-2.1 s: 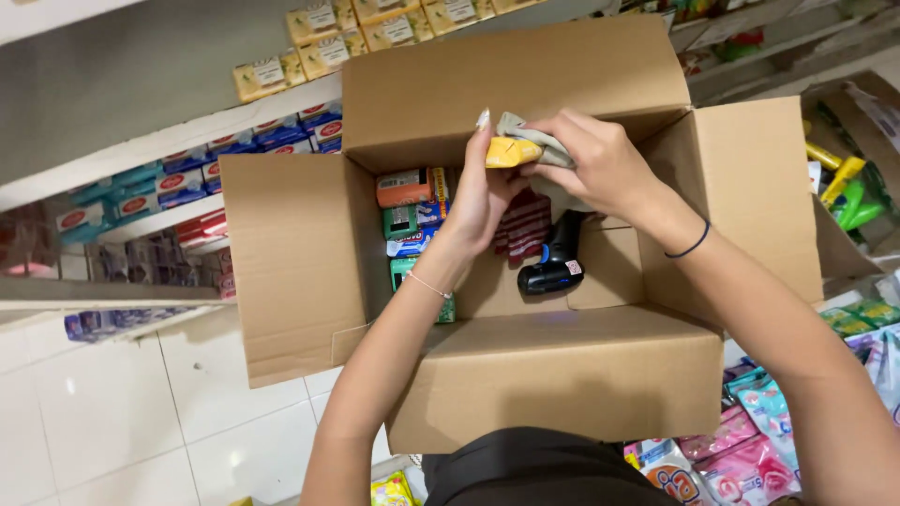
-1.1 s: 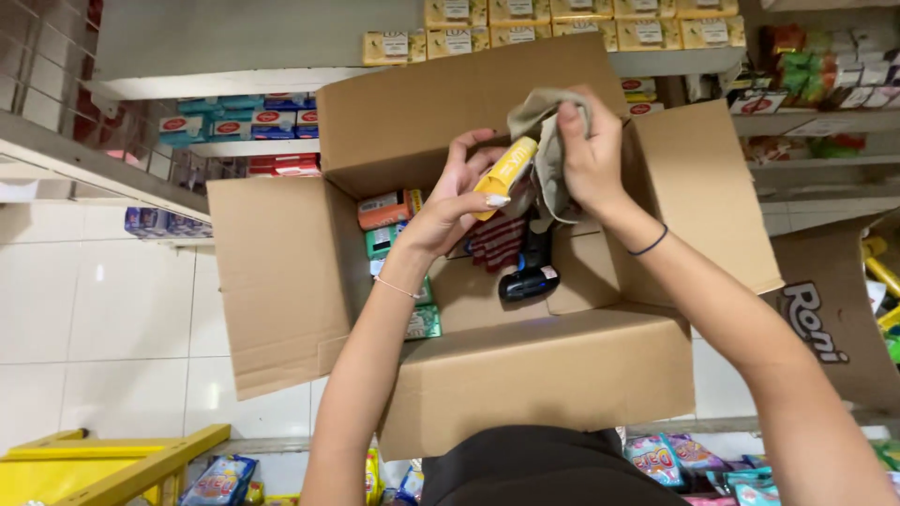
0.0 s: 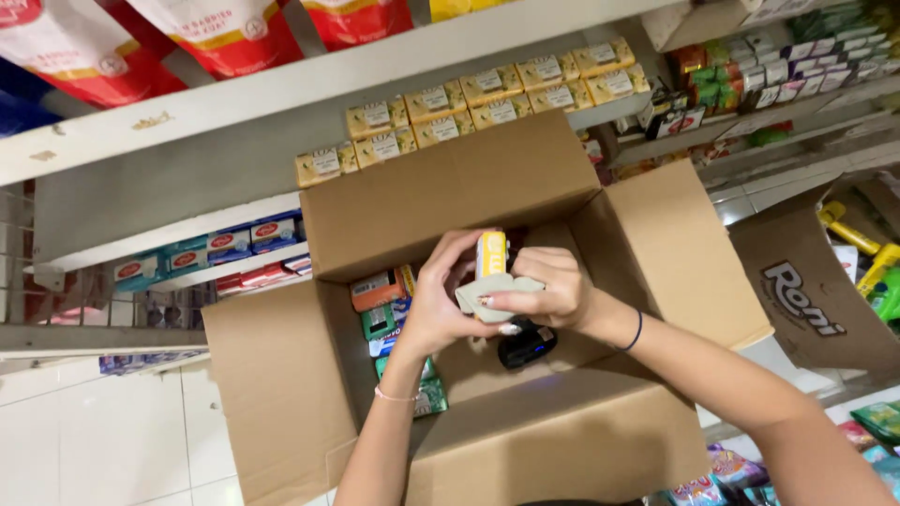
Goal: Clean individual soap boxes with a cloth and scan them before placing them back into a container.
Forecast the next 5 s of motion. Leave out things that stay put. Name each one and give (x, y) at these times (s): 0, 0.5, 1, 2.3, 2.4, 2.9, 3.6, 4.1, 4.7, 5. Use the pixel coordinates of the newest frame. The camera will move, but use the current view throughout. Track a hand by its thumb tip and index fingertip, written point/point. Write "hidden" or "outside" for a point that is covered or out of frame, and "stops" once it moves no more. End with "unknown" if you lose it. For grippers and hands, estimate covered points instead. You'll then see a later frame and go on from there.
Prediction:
yellow Lux soap box: (492, 261) (494, 277) (494, 282) (476, 267) (475, 268) (491, 281) (489, 292) (479, 261) (482, 271) (484, 261)
grey-green cloth: (495, 295) (502, 235) (499, 249) (495, 313) (495, 314) (492, 269) (494, 288) (503, 294) (529, 233) (529, 327)
left hand: (508, 324)/(491, 235) (512, 307)/(490, 232) (511, 321)/(499, 237) (502, 312)/(477, 227) (503, 312)/(477, 226) (504, 324)/(497, 238) (501, 338)/(494, 245) (503, 314)/(473, 223) (502, 326)/(470, 224) (512, 316)/(478, 225)
right hand: (499, 311)/(490, 299) (508, 250)/(498, 239) (505, 250)/(496, 242) (491, 323)/(491, 321) (497, 322)/(492, 321) (510, 268)/(496, 267) (501, 291)/(490, 287) (513, 299)/(507, 291) (530, 223)/(528, 202) (503, 323)/(496, 296)

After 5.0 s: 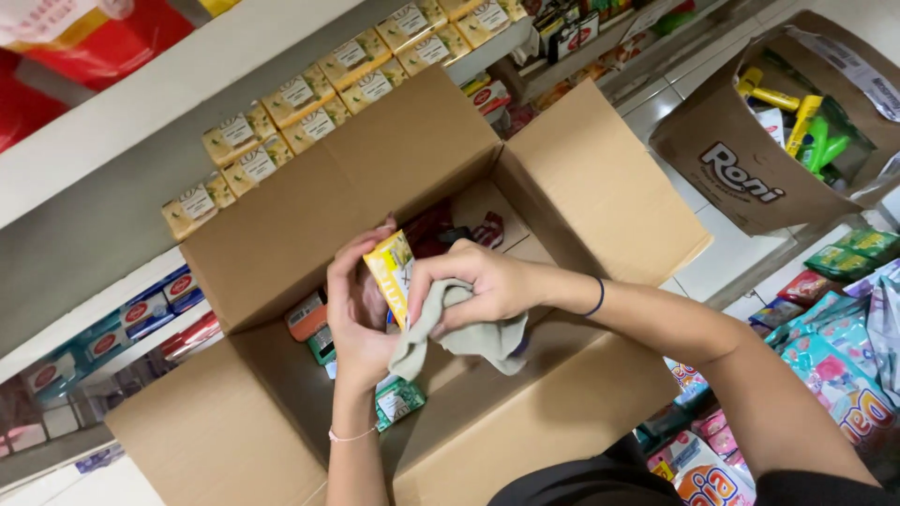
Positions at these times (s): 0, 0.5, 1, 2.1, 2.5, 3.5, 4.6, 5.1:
yellow Lux soap box: (392, 278) (405, 296) (387, 287) (411, 298) (365, 280) (384, 274) (408, 286) (433, 293)
grey-green cloth: (461, 329) (443, 252) (447, 293) (439, 263) (429, 305) (432, 299) (439, 289) (451, 242)
left hand: (441, 323)/(373, 243) (449, 330)/(372, 253) (441, 333)/(365, 247) (460, 346)/(390, 253) (427, 330)/(338, 244) (443, 329)/(368, 242) (458, 342)/(387, 246) (474, 344)/(409, 247)
right hand: (434, 334)/(417, 309) (423, 249)/(422, 212) (424, 302)/(421, 273) (426, 253)/(431, 230) (426, 309)/(425, 276) (423, 288)/(422, 261) (430, 291)/(434, 261) (440, 232)/(450, 213)

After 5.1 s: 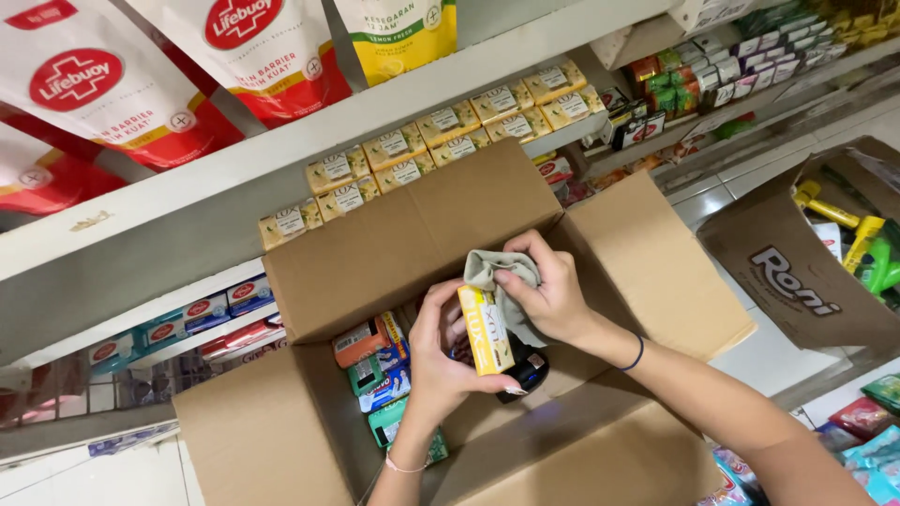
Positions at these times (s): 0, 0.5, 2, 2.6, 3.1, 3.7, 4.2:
yellow Lux soap box: (485, 329) (461, 314) (487, 337) (446, 317) (448, 299) (434, 312) (449, 318)
grey-green cloth: (506, 285) (490, 344) (513, 294) (477, 359) (465, 346) (455, 363) (463, 344)
left hand: (519, 384)/(469, 283) (504, 378)/(447, 282) (515, 393)/(466, 292) (441, 366)/(421, 280) (446, 322)/(432, 272) (421, 309)/(425, 282) (433, 318)/(442, 284)
right hand: (498, 275)/(509, 260) (483, 347)/(489, 319) (497, 295)/(518, 279) (474, 373)/(489, 339) (469, 348)/(485, 323) (458, 377)/(462, 335) (461, 341)/(473, 321)

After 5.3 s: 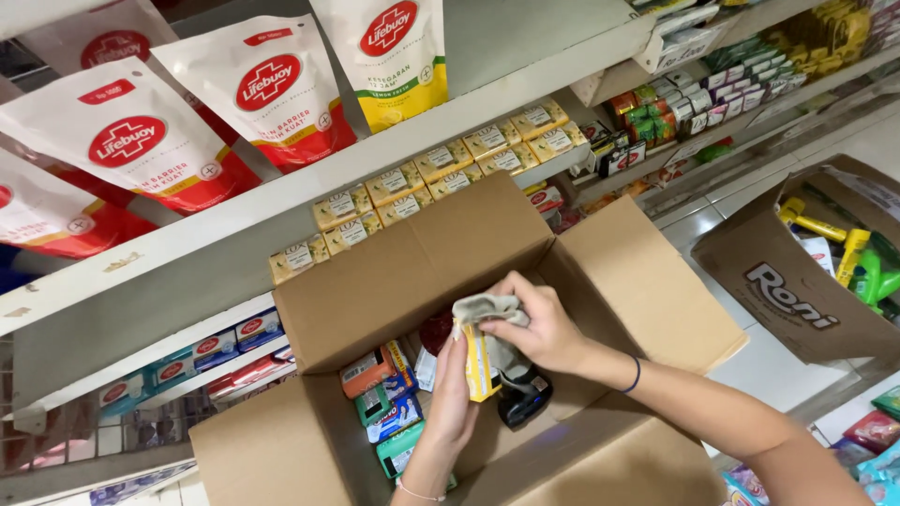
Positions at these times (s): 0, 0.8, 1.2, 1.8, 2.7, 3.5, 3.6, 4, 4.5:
yellow Lux soap box: (481, 363) (466, 352) (469, 353) (450, 346) (462, 342) (454, 329) (456, 333) (463, 329) (448, 327)
grey-green cloth: (495, 326) (480, 358) (494, 334) (474, 379) (479, 372) (488, 358) (476, 380) (495, 355) (498, 366)
left hand: (457, 335)/(476, 321) (451, 335)/(477, 326) (454, 330)/(461, 319) (424, 323)/(442, 312) (449, 328)/(460, 319) (429, 322)/(454, 311) (428, 320)/(452, 310) (460, 325)/(459, 300) (430, 320)/(442, 301)
right hand: (485, 329)/(497, 312) (479, 345)/(483, 339) (480, 324)/(498, 315) (470, 375)/(479, 360) (478, 382)/(480, 350) (485, 365)/(492, 340) (482, 384)/(488, 356) (480, 329)/(484, 314) (486, 374)/(497, 341)

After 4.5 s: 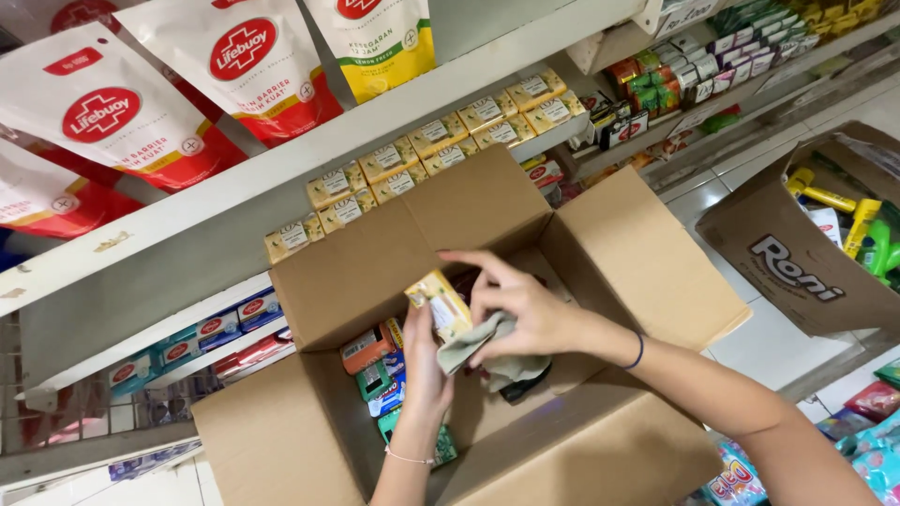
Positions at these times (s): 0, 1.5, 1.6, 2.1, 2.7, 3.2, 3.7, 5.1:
yellow Lux soap box: (442, 309) (469, 324) (463, 315) (452, 328) (446, 311) (453, 307) (455, 315) (390, 307)
grey-green cloth: (489, 349) (495, 302) (500, 322) (492, 335) (496, 361) (487, 340) (481, 334) (439, 335)
left hand: (423, 302)/(436, 284) (448, 304)/(466, 296) (430, 302)/(456, 288) (445, 301)/(450, 300) (415, 295)/(425, 284) (457, 305)/(444, 291) (430, 296)/(448, 280) (377, 321)/(391, 286)
right hand: (478, 356)/(489, 323) (484, 288)/(499, 276) (483, 294)/(500, 277) (469, 310)/(471, 291) (469, 365)/(486, 333) (473, 324)/(497, 305) (467, 319)/(486, 296) (459, 298)/(435, 280)

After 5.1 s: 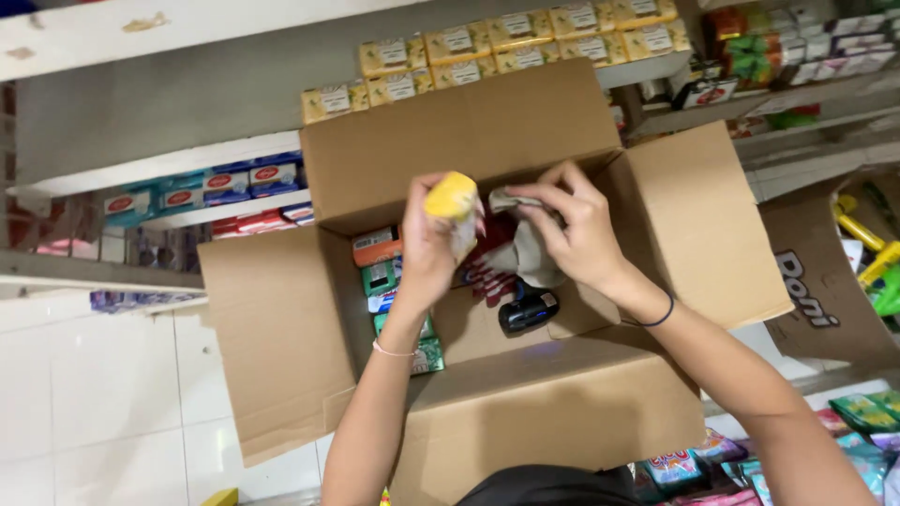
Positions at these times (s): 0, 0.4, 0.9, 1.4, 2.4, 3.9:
yellow Lux soap box: (453, 208) (428, 215) (439, 206) (424, 196) (472, 238) (487, 240)
grey-green cloth: (523, 246) (446, 314) stops
dark red striped cloth: (492, 260) (492, 260) (491, 254) (527, 197) (485, 221) (505, 237)
left hand: (441, 217)/(456, 187) (379, 191)/(432, 173) (390, 185)/(442, 167) (442, 209)/(395, 153) (478, 255)/(470, 177) (473, 268)/(492, 180)
right hand: (523, 221)/(506, 194) (487, 271)/(480, 213) (480, 243)/(479, 218) (574, 152)/(564, 155) (485, 283)/(491, 179) (517, 251)/(501, 202)

